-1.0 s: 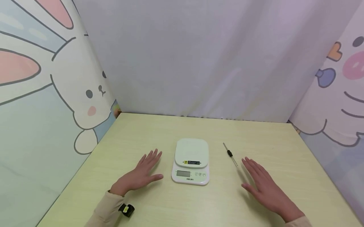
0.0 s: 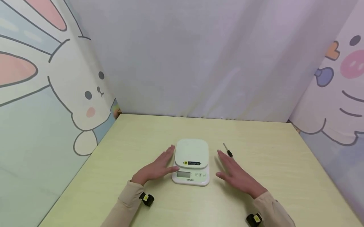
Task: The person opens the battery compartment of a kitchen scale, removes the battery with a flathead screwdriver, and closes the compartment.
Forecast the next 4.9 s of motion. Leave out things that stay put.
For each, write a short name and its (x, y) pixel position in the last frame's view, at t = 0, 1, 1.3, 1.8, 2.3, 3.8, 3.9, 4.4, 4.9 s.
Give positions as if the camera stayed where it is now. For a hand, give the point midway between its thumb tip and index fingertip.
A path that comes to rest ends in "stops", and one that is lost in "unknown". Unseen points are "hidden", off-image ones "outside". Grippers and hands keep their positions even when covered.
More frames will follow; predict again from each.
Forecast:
white kitchen scale: (191, 162) (191, 162) (191, 162) (191, 162) (191, 162) (192, 159) (192, 158) (191, 153) (191, 152)
right hand: (219, 163) (211, 162) (210, 161) (209, 161) (209, 161) (209, 157) (209, 157) (210, 153) (211, 153)

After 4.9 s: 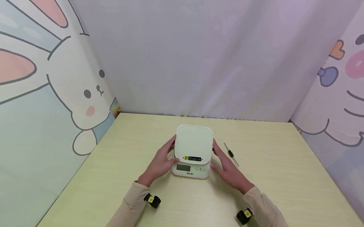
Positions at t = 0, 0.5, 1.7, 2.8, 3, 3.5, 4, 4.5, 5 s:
white kitchen scale: (193, 152) (194, 146) (192, 141) (192, 156) stops
left hand: (178, 148) (175, 143) (174, 141) (174, 162) stops
right hand: (212, 153) (214, 151) (213, 154) (213, 171) (212, 172) (209, 175) (208, 178) (208, 180) (208, 182)

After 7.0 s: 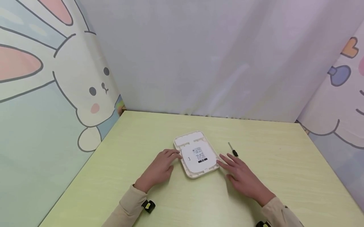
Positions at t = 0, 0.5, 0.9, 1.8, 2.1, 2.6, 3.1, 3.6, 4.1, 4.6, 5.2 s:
white battery cover: (191, 158) (191, 158) (191, 158) (191, 158) (191, 158) (191, 158) (191, 158) (191, 158) (191, 158) (191, 158) (198, 165)
left hand: (176, 164) (177, 166) (180, 167) (173, 163) (172, 165) (171, 167) (170, 169) (170, 170) (175, 160) stops
right hand: (223, 170) (222, 164) (221, 163) (217, 167) (217, 165) (217, 162) (216, 161) (216, 161) (216, 161) (211, 158) (199, 164)

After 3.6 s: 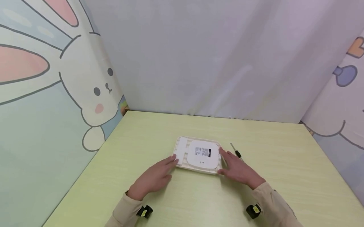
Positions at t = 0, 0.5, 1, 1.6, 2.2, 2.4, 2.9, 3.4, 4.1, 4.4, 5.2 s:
left hand: (172, 170) (178, 160) stops
right hand: (219, 161) (219, 162) (214, 158) (202, 164) (204, 166) (204, 165) (203, 164) (204, 167) (201, 164) (202, 160) (208, 160)

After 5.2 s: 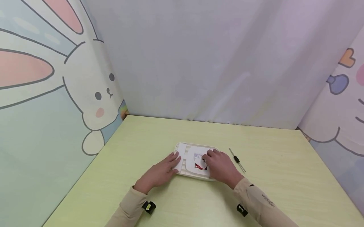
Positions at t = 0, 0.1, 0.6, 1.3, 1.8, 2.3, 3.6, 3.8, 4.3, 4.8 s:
black-handled flathead screwdriver: (237, 160) (237, 160) (237, 160) (237, 159) (238, 158) (233, 155) (216, 159) (215, 159) (219, 160) (222, 161)
white battery cover: (202, 163) (203, 162) (206, 156) stops
right hand: (206, 164) (204, 164) (206, 160) (241, 159) (242, 161) (236, 160) (217, 161) (216, 161) (221, 165) (224, 166)

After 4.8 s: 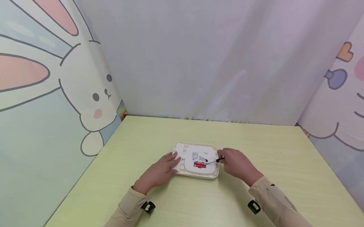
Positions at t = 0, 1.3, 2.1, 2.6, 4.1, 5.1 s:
black-handled flathead screwdriver: (220, 160) (221, 160) (222, 159) (207, 159) (243, 156) (217, 161)
red battery: (200, 163) (200, 163) (200, 163) (200, 163) (236, 159) hidden
right hand: (222, 164) (223, 164) (222, 164) (204, 165) (242, 160) (219, 166)

